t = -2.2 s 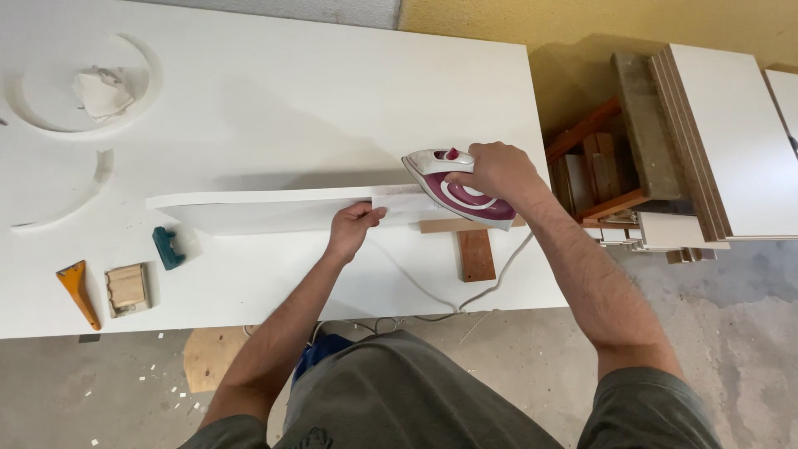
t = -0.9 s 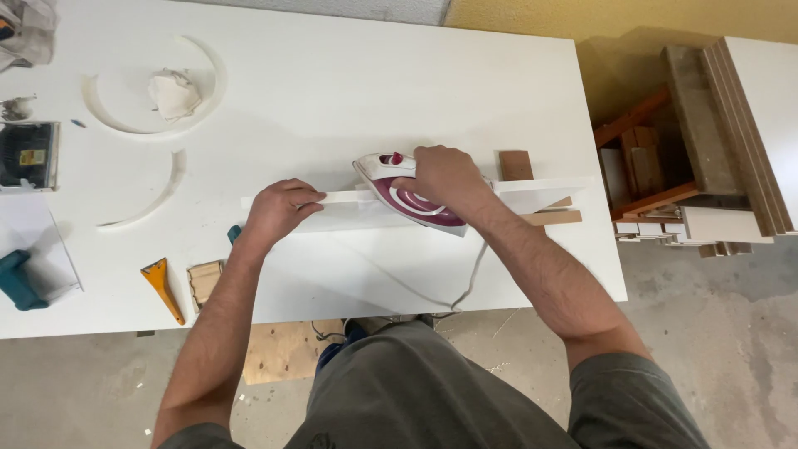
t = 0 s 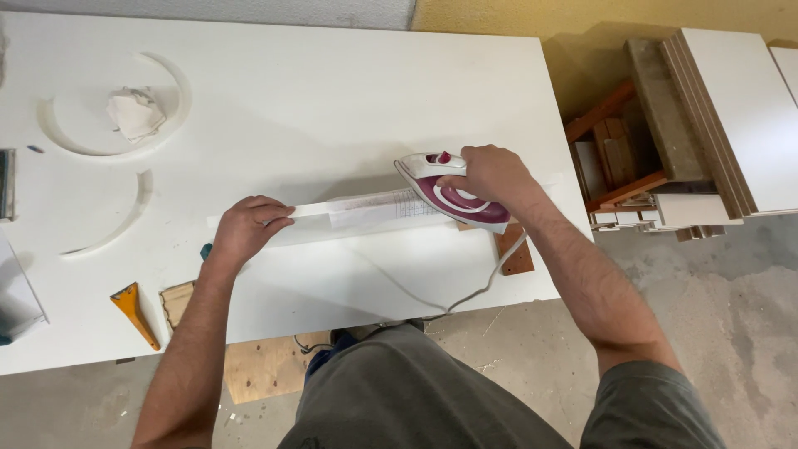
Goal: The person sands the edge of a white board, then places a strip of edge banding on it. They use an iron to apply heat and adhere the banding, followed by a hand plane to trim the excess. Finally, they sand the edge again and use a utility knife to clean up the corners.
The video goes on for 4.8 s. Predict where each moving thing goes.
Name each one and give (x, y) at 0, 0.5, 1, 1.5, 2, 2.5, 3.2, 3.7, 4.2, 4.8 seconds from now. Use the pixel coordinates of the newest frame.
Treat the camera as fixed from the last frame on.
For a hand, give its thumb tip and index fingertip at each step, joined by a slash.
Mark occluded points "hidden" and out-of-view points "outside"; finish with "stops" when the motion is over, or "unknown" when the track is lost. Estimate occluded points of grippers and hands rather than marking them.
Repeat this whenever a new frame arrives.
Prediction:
purple and white clothes iron: (451, 191) (387, 201) (393, 199) (449, 189) (387, 197) (375, 201) (261, 216) (293, 209) (311, 206) (268, 214)
folded white printed paper: (378, 207) (378, 207) (378, 207) (378, 207) (378, 207) (343, 217) (238, 236) (254, 228) (262, 226) (239, 236)
left hand: (290, 220)/(291, 211) (293, 220)/(293, 212) (292, 219)/(292, 211) (290, 219)/(291, 211) (281, 221)/(284, 214) (346, 225)/(345, 226) (242, 233)/(247, 235) (230, 219)/(227, 226) (229, 220)/(228, 229) (230, 231)/(233, 237)
right hand: (445, 183)/(469, 170) (369, 189)/(398, 178) (374, 190)/(405, 173) (436, 178)/(464, 170) (372, 186)/(400, 174) (359, 189)/(389, 175) (231, 205)/(266, 189) (263, 200)/(300, 180) (283, 193)/(320, 177) (238, 202)/(276, 184)

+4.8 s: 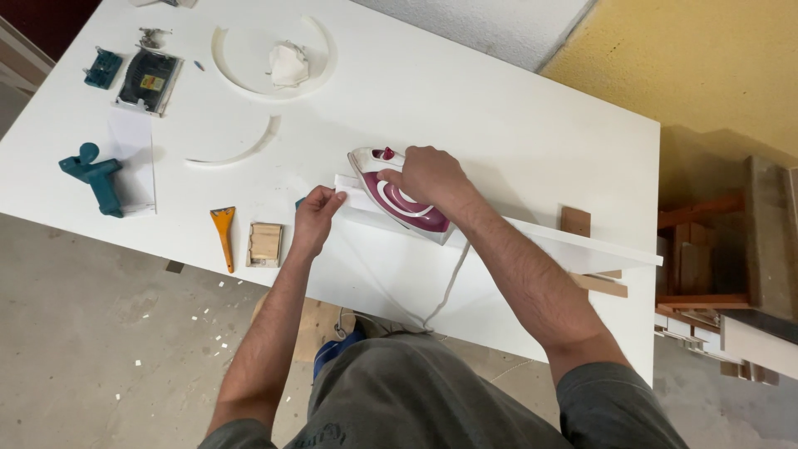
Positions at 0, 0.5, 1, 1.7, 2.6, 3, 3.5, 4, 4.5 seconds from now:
purple and white clothes iron: (399, 193) (369, 186) (357, 181) (357, 183) (437, 202) (385, 190) (357, 184) (400, 194) (474, 212)
folded white printed paper: (360, 202) (342, 202) (347, 200) (354, 198) (408, 196) (360, 187) (355, 203) (393, 203) (476, 220)
left hand: (342, 194)/(341, 201) (320, 196)/(332, 193) (317, 197)/(330, 193) (317, 199)/(329, 193) (323, 192)/(330, 195) (318, 195)/(330, 196) (314, 196)/(329, 196) (333, 196)/(337, 202) (394, 209)/(393, 214)
right hand: (383, 174)/(413, 170) (353, 169)/(382, 162) (342, 166)/(369, 158) (341, 165)/(367, 158) (425, 187)/(452, 177) (368, 174)/(395, 165) (337, 169)/(366, 161) (383, 179)/(412, 170) (463, 197)/(489, 189)

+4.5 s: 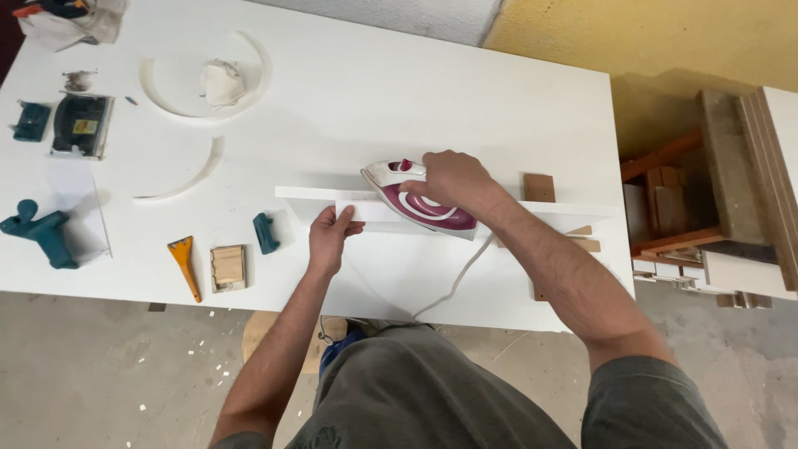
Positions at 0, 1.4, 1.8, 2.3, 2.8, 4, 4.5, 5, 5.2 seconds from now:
purple and white clothes iron: (419, 198) (551, 205) (539, 203) (595, 204) (655, 208) (613, 205) (499, 208) (397, 204) (386, 203)
folded white printed paper: (368, 210) (465, 214) (458, 217) (494, 221) (527, 218) (482, 215) (410, 215) (336, 208) (330, 206)
left hand: (350, 209)/(350, 215) (450, 216)/(451, 226) (455, 215)/(453, 225) (495, 216)/(493, 226) (510, 204)/(504, 220) (469, 216)/(468, 219) (385, 214)/(389, 218) (301, 206)/(302, 211) (297, 203)/(301, 206)
right hand: (403, 186)/(431, 173) (527, 197)/(548, 186) (502, 193)/(521, 183) (547, 197)/(564, 186) (614, 198)/(630, 190) (570, 196)/(588, 190) (476, 193)/(501, 188) (382, 187)/(411, 178) (376, 185)/(405, 176)

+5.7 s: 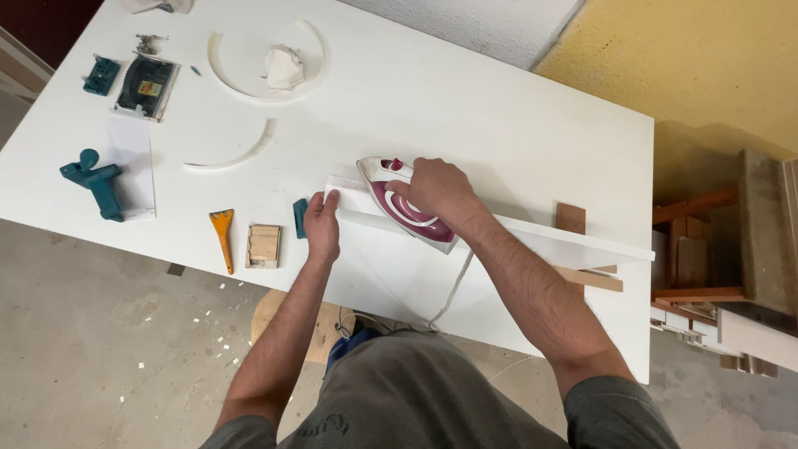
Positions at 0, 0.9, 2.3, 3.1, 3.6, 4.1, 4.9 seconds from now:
purple and white clothes iron: (407, 202) (393, 195) (632, 350) stops
folded white printed paper: (357, 198) (346, 199) (405, 155) stops
small square wooden block: (263, 243) (263, 243) (263, 243) (258, 234) (377, 269) (677, 287) (602, 239)
left hand: (333, 194)/(338, 199) (319, 193)/(322, 197) (298, 116)/(293, 121) (257, 240)/(243, 229) (369, 266)/(364, 251) (365, 232)/(338, 220) (362, 210)/(354, 204)
right hand: (393, 184)/(420, 179) (377, 185)/(407, 175) (621, 355)/(630, 365) (444, 318)/(449, 309) (441, 321)/(438, 273) (660, 308)/(668, 269) (602, 265)/(595, 236)

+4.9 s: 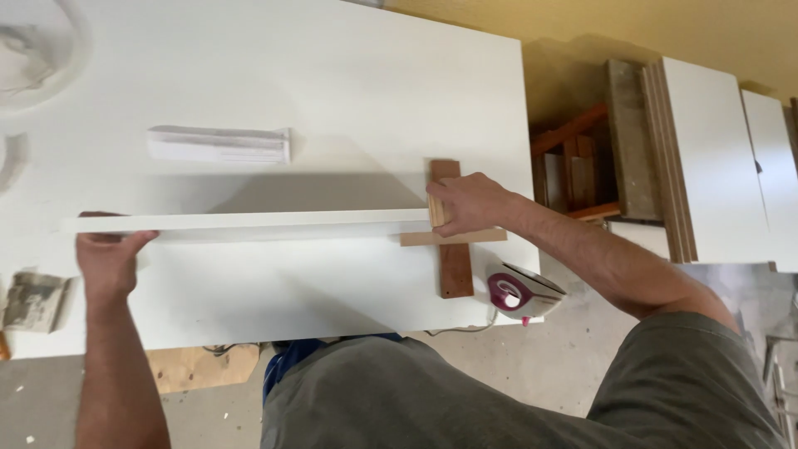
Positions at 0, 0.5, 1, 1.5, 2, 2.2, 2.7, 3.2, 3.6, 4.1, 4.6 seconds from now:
small square wooden block: (436, 206) (261, 209) (101, 216) (193, 225) (398, 219) (466, 215) (513, 199) (391, 211) (236, 208) (90, 211) (295, 216)
left hand: (158, 231)/(144, 227) (181, 237)/(150, 220) (197, 229)/(167, 212) (199, 232)/(171, 215) (168, 226)/(147, 229) (155, 226)/(139, 227) (125, 228)/(125, 205) (164, 224)/(147, 218) (187, 228)/(156, 213) (192, 223)/(162, 197) (180, 237)/(147, 224)
right hand: (441, 234)/(435, 201) (262, 239)/(254, 195) (73, 259)/(106, 199) (197, 247)/(186, 206) (398, 237)/(403, 207) (468, 236)/(471, 207) (510, 226)/(518, 195) (392, 232)/(392, 198) (234, 237)/(226, 189) (87, 248)/(77, 190) (299, 235)/(289, 197)

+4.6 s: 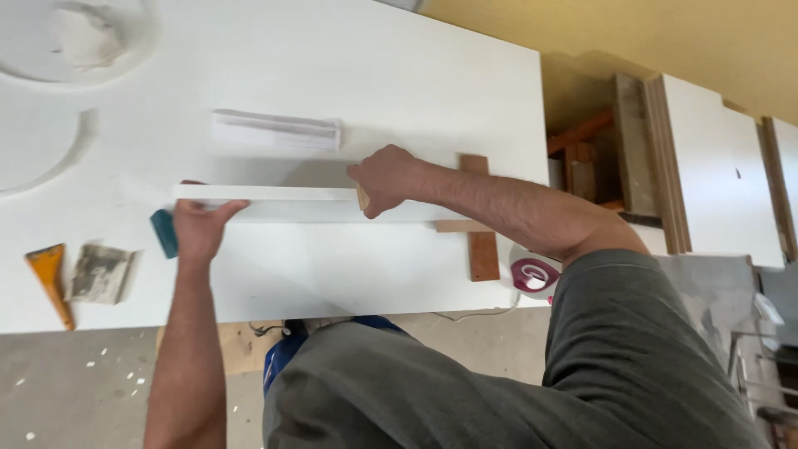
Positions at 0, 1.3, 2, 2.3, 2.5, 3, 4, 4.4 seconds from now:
small square wooden block: (362, 196) (357, 291) (77, 206) (83, 213) stops
teal edge banding end cutter with handle: outside outside outside outside outside (119, 261) (161, 225) (161, 196)
left hand: (252, 213)/(222, 200) (360, 288)/(326, 276) (127, 212)/(68, 207) outside outside (158, 290)/(179, 279) (141, 184)/(177, 174) (139, 184)/(177, 180)
right hand: (371, 212)/(358, 178) (345, 279)/(345, 274) (301, 294)/(304, 286) (304, 294)/(305, 291) (307, 294)/(308, 291) (188, 298)/(168, 265) (211, 231)/(206, 208) (208, 208)/(209, 189)

